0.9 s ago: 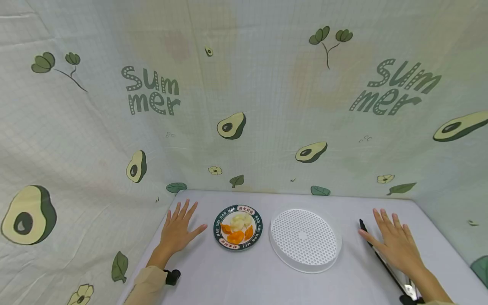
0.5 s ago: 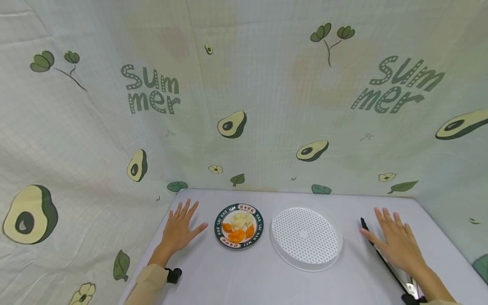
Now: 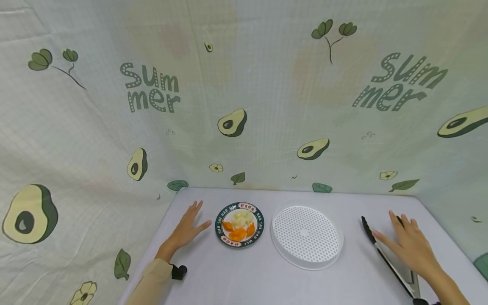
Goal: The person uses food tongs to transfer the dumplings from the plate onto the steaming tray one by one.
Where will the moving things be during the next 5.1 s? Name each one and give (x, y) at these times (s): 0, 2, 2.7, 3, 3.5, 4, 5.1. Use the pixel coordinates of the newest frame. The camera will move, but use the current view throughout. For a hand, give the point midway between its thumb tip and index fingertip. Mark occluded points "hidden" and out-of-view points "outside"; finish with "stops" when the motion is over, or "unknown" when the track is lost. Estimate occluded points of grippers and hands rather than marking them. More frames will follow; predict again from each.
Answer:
black and steel tongs: (396, 261) (398, 259) (401, 256) (400, 253) (383, 248) (353, 247) (308, 258)
left hand: (205, 214) (225, 225) unknown
right hand: (392, 224) (406, 254) (408, 251) (407, 245) (386, 236) (355, 237) (305, 249)

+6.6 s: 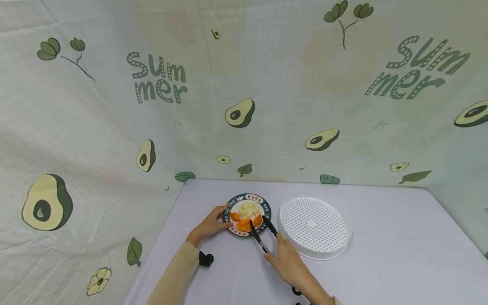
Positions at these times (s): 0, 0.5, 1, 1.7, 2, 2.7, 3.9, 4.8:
black and steel tongs: (274, 251) (274, 247) (274, 246) (277, 245) (285, 240) (312, 230) stops
orange dumpling: (258, 220) (258, 221) (258, 220) (259, 215) (265, 208) (293, 201) stops
right hand: (274, 246) (273, 243) (273, 243) (276, 240) (284, 233) (312, 225) (312, 225) (307, 224)

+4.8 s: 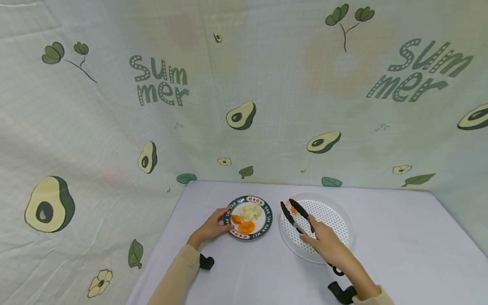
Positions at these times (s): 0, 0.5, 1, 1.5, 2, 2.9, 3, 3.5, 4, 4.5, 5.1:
black and steel tongs: (310, 232) (290, 243) (277, 248) (274, 246) (273, 246) (280, 246) (282, 245) (308, 242) (325, 244) (324, 244) (321, 242)
orange dumpling: (246, 228) (246, 228) (246, 228) (246, 228) (247, 227) (252, 220) (255, 219) (279, 211) (297, 213) (298, 220) (295, 220)
right hand: (308, 227) (284, 239) (272, 246) (269, 245) (268, 245) (274, 243) (277, 242) (304, 235) (323, 239) (322, 242) (319, 241)

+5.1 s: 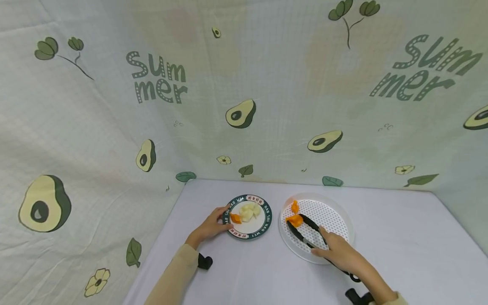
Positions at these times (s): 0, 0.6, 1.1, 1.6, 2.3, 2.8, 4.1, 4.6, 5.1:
black and steel tongs: (321, 243) (324, 239) (304, 237) (281, 235) (259, 234) (256, 235) (257, 235) (267, 233) (289, 234)
orange dumpling: (236, 219) (236, 219) (236, 219) (236, 219) (236, 219) (236, 219) (237, 218) (243, 213) (263, 209)
right hand: (319, 242) (320, 236) (300, 231) (275, 232) (254, 233) (250, 233) (253, 234) (262, 232) (285, 231)

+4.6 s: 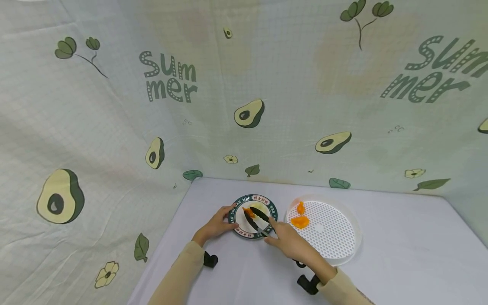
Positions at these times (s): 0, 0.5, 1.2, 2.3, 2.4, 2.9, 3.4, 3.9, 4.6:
black and steel tongs: (273, 233) (295, 235) (335, 231) (343, 228) (345, 228) (339, 228) (314, 229) (289, 233) (278, 231)
orange dumpling: (249, 213) (269, 209) (309, 204) (317, 206) stops
right hand: (268, 231) (292, 231) (332, 226) (344, 225) (345, 224) (337, 223) (310, 223) (287, 228) (277, 228)

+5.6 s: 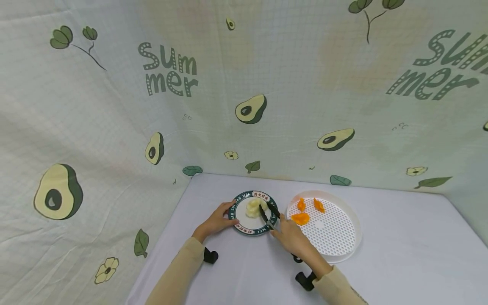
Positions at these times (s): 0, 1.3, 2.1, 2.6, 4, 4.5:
black and steel tongs: (279, 228) (289, 227) (333, 238) (346, 244) (345, 243) (344, 239)
pale yellow dumpling: (264, 205) (268, 200) (304, 204) (317, 214) stops
right hand: (278, 225) (287, 223) (330, 232) (343, 240) (344, 239) (341, 233)

